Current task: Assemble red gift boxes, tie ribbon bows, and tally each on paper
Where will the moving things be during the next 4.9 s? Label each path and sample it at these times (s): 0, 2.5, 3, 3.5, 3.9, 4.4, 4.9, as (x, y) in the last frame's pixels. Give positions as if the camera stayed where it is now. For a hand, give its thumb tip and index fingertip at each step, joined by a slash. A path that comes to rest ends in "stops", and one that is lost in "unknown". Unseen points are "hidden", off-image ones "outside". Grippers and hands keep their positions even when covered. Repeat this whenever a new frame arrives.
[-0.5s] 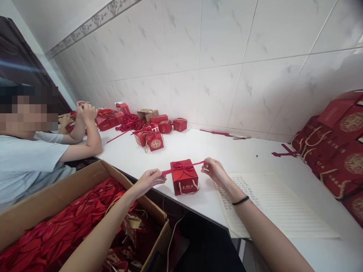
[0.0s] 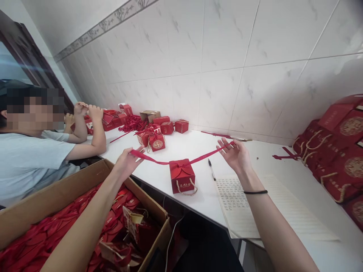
red gift box with rope handles: (183, 176) (194, 182) (194, 182) (195, 182) (195, 183) (195, 184) (187, 200)
red satin ribbon: (181, 163) (201, 180) (202, 181) (203, 176) (194, 174) (192, 172) (199, 161)
left hand: (135, 147)/(133, 150) (187, 168)/(191, 166) (186, 168)/(191, 166) (192, 176)/(192, 166) (186, 180)/(183, 179) (170, 171)/(165, 179) (196, 146)/(203, 148)

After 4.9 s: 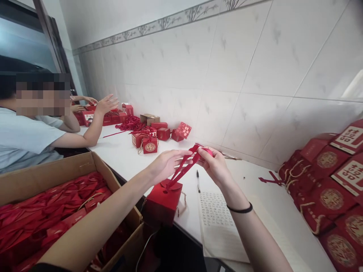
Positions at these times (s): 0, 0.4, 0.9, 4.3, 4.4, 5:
red gift box with rope handles: (164, 201) (179, 200) (178, 203) (182, 195) stops
red satin ribbon: (184, 165) (193, 188) (190, 200) (178, 196) stops
left hand: (184, 151)/(191, 153) (148, 144)/(144, 137) (180, 192)/(176, 191) (176, 185)/(176, 188) stops
right hand: (199, 149)/(198, 153) (247, 160)/(213, 180) (184, 187)/(181, 192) unknown

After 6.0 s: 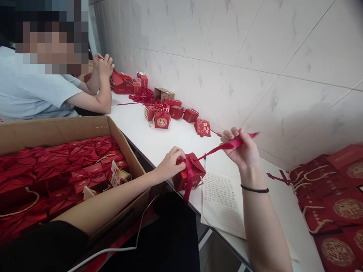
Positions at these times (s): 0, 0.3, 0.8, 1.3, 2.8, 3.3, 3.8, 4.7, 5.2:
red gift box with rope handles: (189, 172) (189, 173) (189, 172) (189, 172) (195, 172) stops
red satin ribbon: (203, 156) (208, 162) (192, 162) (191, 163) (193, 160) (198, 159) (205, 157) (215, 155) (211, 159)
left hand: (183, 163)/(184, 163) (183, 159)/(184, 160) (180, 156)/(183, 156) (180, 155)/(182, 156) (181, 158)/(185, 165) (188, 161)/(184, 161) (189, 162)/(184, 164) (190, 164)/(182, 172) (182, 153)/(177, 161)
right hand: (238, 126)/(222, 136) (239, 135)/(236, 141) (201, 162)/(202, 164) (202, 162)/(201, 165) (215, 154)/(213, 158) (225, 148)/(221, 149) (234, 144)/(230, 145) (258, 133)/(256, 130) (240, 136)/(242, 142)

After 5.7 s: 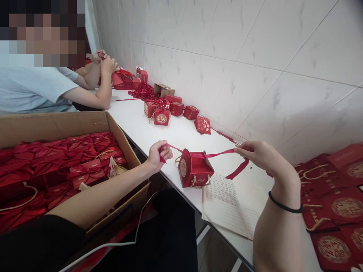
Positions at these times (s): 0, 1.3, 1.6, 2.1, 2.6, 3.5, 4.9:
red satin ribbon: (209, 156) (200, 158) (197, 156) stops
right hand: (235, 150)/(238, 156) (209, 155)/(207, 158) (216, 156)/(213, 159) (221, 158)/(217, 160) (218, 154)/(223, 161) (210, 161)/(209, 164) (211, 162)/(214, 164)

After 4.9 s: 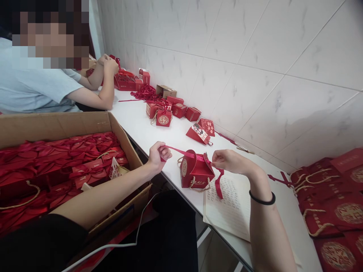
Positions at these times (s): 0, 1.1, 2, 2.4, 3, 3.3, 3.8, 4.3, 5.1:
red gift box with rope handles: (196, 171) (196, 170) (199, 171) (202, 172) (205, 172) (202, 171) (183, 173) (191, 170) (191, 171)
red satin ribbon: (199, 159) (200, 158) (215, 157) (220, 155) (223, 154) (221, 150) (207, 135) (215, 130) (211, 118)
left hand: (165, 144)/(160, 152) (166, 144)/(159, 152) (190, 109)/(185, 117) (198, 99)/(191, 107) (191, 102)/(199, 102) (199, 109)/(198, 104) (203, 109)/(205, 101) (206, 109)/(207, 104) (219, 108)/(217, 112)
right hand: (213, 164)/(216, 166) (229, 164)/(238, 167) (241, 148)/(242, 151) (239, 146)/(238, 149) (251, 138)/(249, 130) (241, 128)/(240, 116) (218, 109)/(219, 105) (229, 109)/(227, 110) (231, 104)/(241, 96)

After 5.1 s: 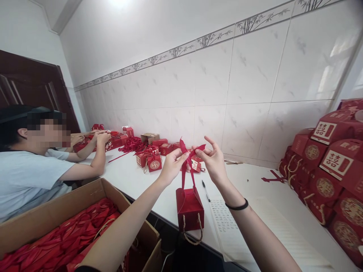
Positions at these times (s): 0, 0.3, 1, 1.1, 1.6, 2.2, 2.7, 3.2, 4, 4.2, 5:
red satin ribbon: (189, 160) (184, 164) (189, 169) (189, 170) (188, 168) (188, 189) (189, 198) (189, 198) (191, 201) stops
left hand: (191, 153)/(192, 152) (188, 151)/(187, 155) (191, 166)/(195, 165) (191, 167)/(195, 166) (183, 161)/(184, 161) (158, 184)/(158, 183) (166, 195)/(166, 188) (180, 199)/(174, 210) (180, 206)/(172, 215) stops
right hand: (196, 149)/(203, 137) (194, 169)/(191, 161) (193, 172)/(194, 172) (194, 171)/(193, 169) (195, 162)/(192, 162) (221, 177)/(226, 168) (214, 194)/(216, 193) (201, 202)/(207, 203) (205, 206)/(211, 207) (204, 206)/(213, 205) (203, 206)/(214, 202)

